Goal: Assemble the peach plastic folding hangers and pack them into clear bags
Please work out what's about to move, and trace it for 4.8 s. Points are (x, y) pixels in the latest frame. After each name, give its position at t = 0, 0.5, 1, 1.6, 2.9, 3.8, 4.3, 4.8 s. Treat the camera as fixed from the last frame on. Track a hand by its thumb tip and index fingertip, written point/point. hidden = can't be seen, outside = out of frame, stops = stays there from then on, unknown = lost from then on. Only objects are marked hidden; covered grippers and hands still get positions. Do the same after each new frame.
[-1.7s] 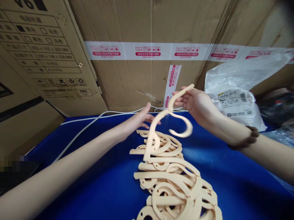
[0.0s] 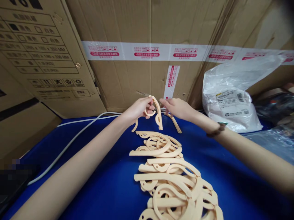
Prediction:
peach folding hanger: (157, 111) (168, 104) (187, 116) (171, 97) (178, 106) (178, 121) (176, 121) (176, 121)
peach folding hanger: (159, 138) (159, 138) (159, 138) (159, 138) (159, 138) (159, 137) (166, 131) (195, 119)
peach hanger hook: hidden hidden (159, 112) (154, 122) stops
small peach hanger end piece: hidden hidden hidden hidden (131, 122) (129, 126) (127, 130) (127, 130)
left hand: (157, 98)/(154, 104) (154, 94)/(153, 101) (156, 99)/(156, 108) (155, 98)/(158, 111) (135, 112)/(133, 117) (141, 139)/(144, 135) (154, 123)/(151, 126) (157, 91)/(155, 103)
right hand: (159, 104)/(160, 111) (163, 96)/(161, 96) (167, 103)/(165, 107) (185, 79)/(188, 79) (176, 105)/(177, 106) (184, 124)/(177, 126) (173, 123)/(168, 122) (169, 99)/(168, 99)

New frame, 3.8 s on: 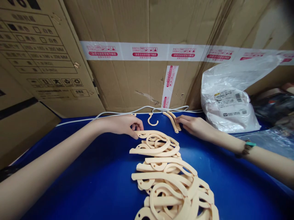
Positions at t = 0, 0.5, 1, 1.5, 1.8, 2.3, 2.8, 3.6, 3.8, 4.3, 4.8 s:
peach folding hanger: (157, 137) (163, 131) (192, 119) (217, 118) (179, 113) (154, 114) (153, 106) (150, 117) (152, 121) (152, 117) (158, 113)
small peach hanger end piece: hidden hidden (147, 111) (126, 125) hidden hidden hidden hidden hidden hidden hidden
left hand: (139, 138)/(142, 135) (151, 122)/(149, 126) (155, 91)/(152, 103) (136, 112)/(131, 117) (144, 101)/(152, 116) (160, 116)/(164, 111) (159, 112)/(166, 109) (151, 121)/(155, 118) (151, 125)/(157, 122) (154, 120)/(155, 119) (149, 98)/(148, 108)
right hand: (182, 124)/(175, 126) (171, 123)/(166, 121) (166, 99)/(166, 99) (177, 94)/(172, 100) (188, 85)/(186, 85) (174, 104)/(175, 103) (167, 106)/(166, 98) (174, 113)/(178, 115) (170, 113)/(177, 114) (165, 114)/(172, 112) (156, 104)/(157, 108)

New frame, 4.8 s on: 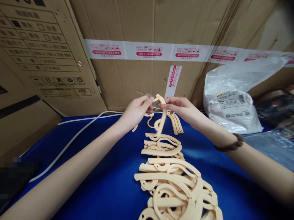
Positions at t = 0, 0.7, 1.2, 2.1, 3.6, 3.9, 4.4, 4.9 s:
peach folding hanger: (162, 113) (184, 112) (195, 111) (162, 116) hidden hidden hidden hidden
peach folding hanger: (164, 141) (164, 141) (164, 141) (164, 141) (173, 140) (178, 127) (206, 116) (216, 121)
peach hanger hook: hidden (158, 110) (153, 121) (151, 123) stops
small peach hanger end piece: hidden hidden hidden hidden hidden hidden (145, 112) (127, 122)
left hand: (153, 97)/(152, 108) (152, 105)/(155, 114) (157, 113)/(154, 120) (150, 103)/(149, 112) (157, 134)/(157, 135) (160, 106)/(160, 112) (147, 98)/(145, 106) (133, 115)/(123, 116)
right hand: (160, 104)/(162, 108) (170, 101)/(172, 110) (177, 90)/(177, 94) (161, 111)/(161, 119) (168, 129)/(164, 126) (167, 107)/(164, 109) (177, 92)/(175, 102) (182, 95)/(177, 102)

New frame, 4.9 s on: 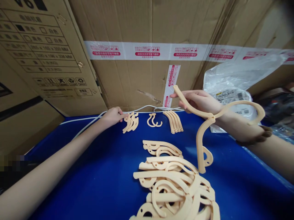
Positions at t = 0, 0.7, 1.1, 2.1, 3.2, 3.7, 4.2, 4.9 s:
peach folding hanger: (212, 119) (156, 116) (150, 121) (161, 120) (203, 126) (166, 104) (171, 117) (192, 108)
curved peach hanger arm: hidden hidden (190, 113) (181, 121) stops
small peach hanger end piece: hidden hidden hidden hidden hidden hidden (154, 123) (130, 118)
left hand: (132, 115)/(123, 116) (163, 121)/(165, 116) (159, 123)/(159, 124) (172, 101)/(172, 111) (152, 118)/(148, 120) (158, 108)/(159, 113) (160, 112)/(161, 119) (134, 111)/(133, 115)
right hand: (180, 94)/(175, 100) (177, 112)/(174, 109) (183, 110)/(183, 116) (174, 108)/(170, 119) (183, 100)/(178, 106) (181, 104)/(184, 103) (165, 115)/(166, 113) (185, 105)/(188, 106)

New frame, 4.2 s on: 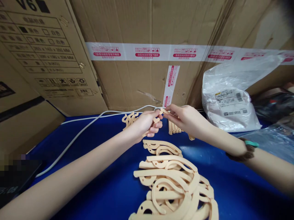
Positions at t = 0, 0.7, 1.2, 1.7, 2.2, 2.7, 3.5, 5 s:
peach folding hanger: (170, 116) (191, 107) (186, 121) (182, 120) stops
peach folding hanger: (172, 161) (172, 161) (172, 161) (172, 161) (172, 161) (171, 159) (186, 138) (242, 128)
small peach hanger end piece: (154, 122) (130, 117) (131, 120) (131, 123) hidden hidden hidden hidden
left hand: (159, 111)/(161, 118) (134, 111)/(133, 115) (152, 123)/(152, 114) (171, 135)/(172, 126) (166, 128)/(166, 120) (138, 134)/(135, 117) (162, 122)/(165, 123) (129, 112)/(127, 117)
right hand: (164, 115)/(165, 112) (184, 105)/(187, 106) (189, 123)/(187, 126) (185, 122)/(181, 124) (176, 143)/(173, 141) (164, 171)/(168, 171) (181, 122)/(176, 119) (184, 104)/(180, 115)

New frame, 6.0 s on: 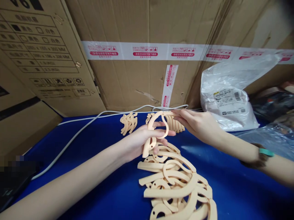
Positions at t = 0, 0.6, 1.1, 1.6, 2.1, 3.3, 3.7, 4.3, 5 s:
peach folding hanger: (158, 122) (146, 128) (146, 134) (170, 122) (204, 131) (162, 115) (163, 117) (191, 114) (184, 120)
curved peach hanger arm: hidden (184, 114) (183, 120) (183, 122) (183, 125) stops
peach hanger hook: hidden hidden hidden hidden (157, 112) hidden hidden (149, 123) (149, 123)
small peach hanger end piece: hidden hidden hidden hidden hidden hidden (154, 120) (125, 120) (125, 121)
left hand: (168, 134)/(169, 127) (156, 111)/(155, 124) (158, 118)/(153, 126) (154, 107)/(156, 113) (153, 108)/(152, 117) (154, 118)/(156, 118) (159, 121)/(160, 124) (128, 115)/(124, 117) (154, 143)/(154, 138)
right hand: (176, 118)/(172, 115) (183, 113)/(187, 115) (178, 115)/(181, 115) (166, 113)/(169, 119) (173, 107)/(172, 115) (170, 118)/(168, 115) (167, 120)/(167, 126) (191, 115)/(191, 115) (190, 122)/(183, 120)

